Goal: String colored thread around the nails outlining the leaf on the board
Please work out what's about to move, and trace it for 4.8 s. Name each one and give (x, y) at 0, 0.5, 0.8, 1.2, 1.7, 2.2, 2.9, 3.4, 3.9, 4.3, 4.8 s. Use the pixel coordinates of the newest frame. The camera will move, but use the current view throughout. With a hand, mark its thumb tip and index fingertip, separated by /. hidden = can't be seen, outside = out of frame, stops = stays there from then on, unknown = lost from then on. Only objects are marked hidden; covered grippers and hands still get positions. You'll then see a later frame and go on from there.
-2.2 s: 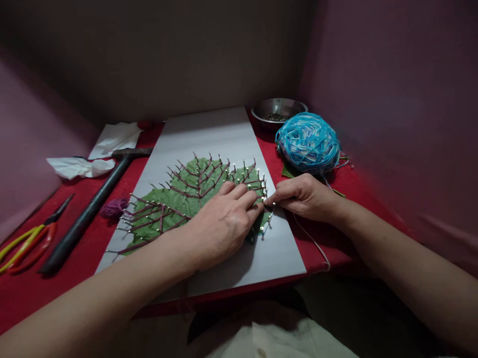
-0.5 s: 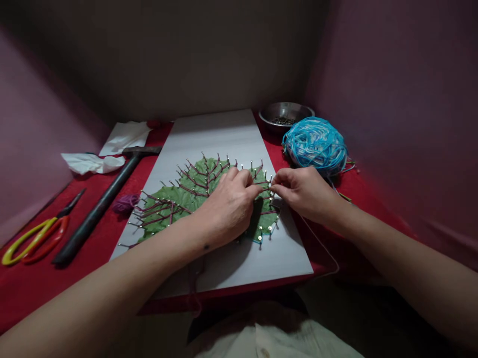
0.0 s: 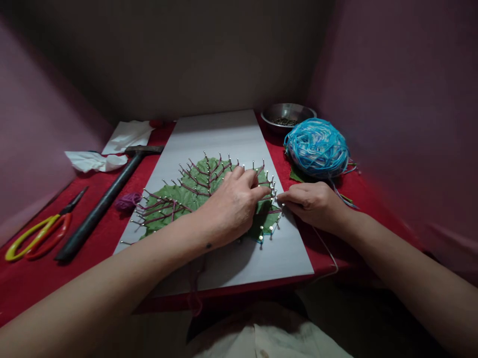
blue and white yarn strand: (315, 232) (320, 233) (318, 232) (319, 233) (319, 232) (319, 233) (321, 234) (320, 233) (320, 233) (320, 232) (316, 217)
left hand: (253, 196)/(267, 197) (254, 198)/(278, 199) (256, 197)/(273, 202) (261, 208)/(274, 210) (264, 212)/(279, 211) (264, 214)/(280, 213) (257, 222)/(278, 221) (256, 222)/(277, 226) (250, 208)/(271, 208) (251, 207)/(269, 204) (264, 182)/(272, 187)
right hand: (284, 198)/(281, 203) (290, 199)/(276, 201) (291, 198)/(276, 200) (292, 198)/(276, 200) (292, 200)/(276, 200) (292, 200)/(276, 199) (291, 200)/(275, 199) (291, 200)/(276, 199) (290, 200)/(275, 199) (290, 201)/(276, 199) (285, 183)/(286, 186)

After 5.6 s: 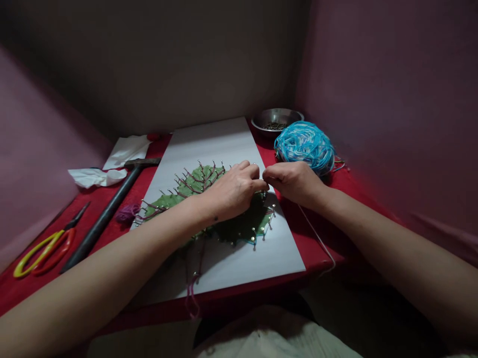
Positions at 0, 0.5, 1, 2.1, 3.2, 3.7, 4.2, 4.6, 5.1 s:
blue and white yarn strand: (307, 219) (304, 219) (301, 222) (302, 221) (301, 222) (302, 219) (306, 214) (294, 219) (305, 224)
left hand: (255, 186)/(265, 191) (255, 187)/(253, 192) (253, 190)/(261, 192) (256, 190)/(260, 197) (255, 205)/(259, 203) (251, 195)/(257, 197) (250, 188)/(259, 193) (247, 186)/(255, 191) (246, 193)/(262, 194)
right hand: (268, 177)/(269, 185) (262, 181)/(264, 187) (262, 190)/(267, 198) (272, 188)/(269, 191) (279, 196)/(266, 200) (278, 194)/(271, 196) (270, 178)/(270, 181) (260, 183)/(262, 188) (280, 192)/(267, 193)

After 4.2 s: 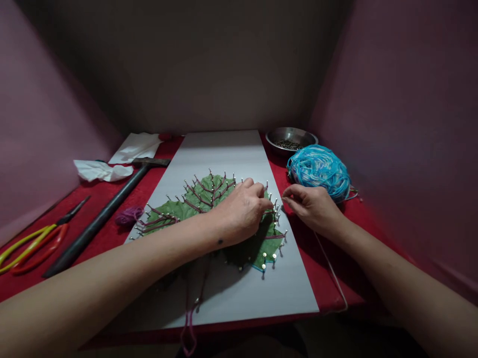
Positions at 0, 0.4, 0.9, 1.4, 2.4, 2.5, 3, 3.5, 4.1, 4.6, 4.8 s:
blue and white yarn strand: (320, 244) (308, 248) (318, 254) (321, 256) (318, 246) (318, 247) (317, 244) (317, 245) (314, 246) (311, 241) (311, 240)
left hand: (264, 207)/(271, 213) (262, 205)/(268, 210) (260, 212)/(274, 214) (262, 217)/(271, 217) (256, 203)/(269, 205) (256, 203)/(269, 205) (254, 202)/(264, 205) (251, 204)/(263, 206) (253, 206)/(267, 207) (255, 209)/(271, 208) (255, 210)/(273, 207)
right hand: (284, 199)/(282, 201) (274, 204)/(275, 208) (293, 215)/(279, 213) (293, 217)/(279, 215) (284, 195)/(281, 200) (286, 195)/(283, 200) (278, 194)/(280, 201) (279, 195)/(280, 202) (279, 203)/(279, 211) (281, 202)/(280, 206) (280, 205)/(283, 208)

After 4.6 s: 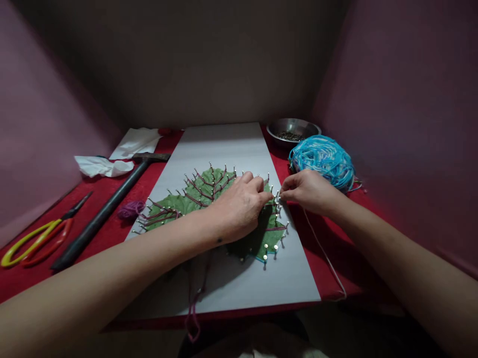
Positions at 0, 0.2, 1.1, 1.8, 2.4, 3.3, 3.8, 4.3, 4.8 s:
blue and white yarn strand: (314, 232) (313, 231) (318, 243) (321, 251) (323, 248) (311, 234) (322, 249) stops
left hand: (257, 201)/(272, 200) (257, 202)/(275, 199) (275, 213)/(271, 205) (276, 213)/(272, 211) (276, 216)/(277, 215) (269, 199)/(268, 205) (270, 197)/(274, 199) (271, 199)/(271, 205) (269, 201)/(276, 201)
right hand: (282, 194)/(282, 198) (281, 197)/(284, 199) (289, 204)/(277, 204) (292, 208)/(281, 209) (293, 206)/(278, 205) (278, 186)/(276, 193) (288, 201)/(280, 200) (290, 205)/(279, 202) (292, 204)/(281, 204)

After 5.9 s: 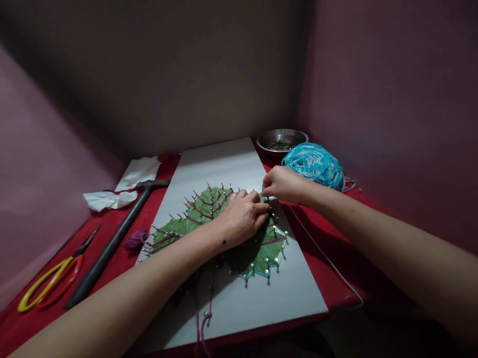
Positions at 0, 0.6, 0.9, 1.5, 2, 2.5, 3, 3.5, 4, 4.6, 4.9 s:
left hand: (268, 214)/(268, 215) (268, 214)/(268, 217) (266, 208)/(269, 212) (271, 211)/(267, 207) (273, 213)/(268, 207) (276, 220)/(265, 207) (275, 221)/(269, 204) (264, 211)/(271, 212) (247, 210)/(272, 213) (252, 213)/(272, 219) (257, 213)/(272, 221)
right hand: (267, 193)/(265, 195) (272, 199)/(273, 200) (272, 200)/(275, 198) (273, 200)/(272, 197) stops

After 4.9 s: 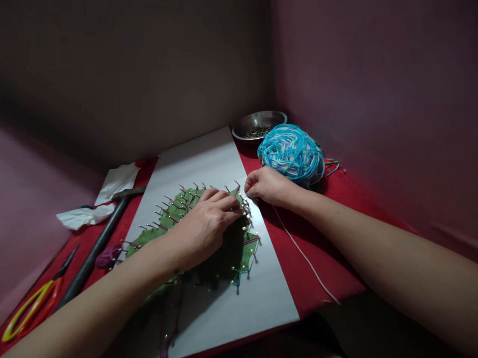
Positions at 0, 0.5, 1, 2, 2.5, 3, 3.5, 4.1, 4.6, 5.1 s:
blue and white yarn strand: (291, 238) (295, 239) (299, 230) (291, 231) (286, 228) (291, 228) (289, 228) (284, 224) (285, 220) (284, 213)
left hand: (225, 217)/(246, 222) (225, 216)/(245, 216) (219, 192)/(227, 181) (229, 203)/(233, 198) (232, 195)/(242, 190) (236, 196)/(241, 190) (244, 206)/(238, 192) (228, 197)/(233, 190) (242, 202)/(244, 195) (219, 189)/(226, 189)
right hand: (252, 195)/(245, 196) (251, 195)/(247, 193) (249, 181)/(249, 182) (242, 187)/(243, 192) (242, 190)/(243, 192) (248, 186)/(242, 189) (249, 189)/(243, 190) (253, 185)/(243, 190) (249, 178)/(247, 181) (229, 178)/(228, 179)

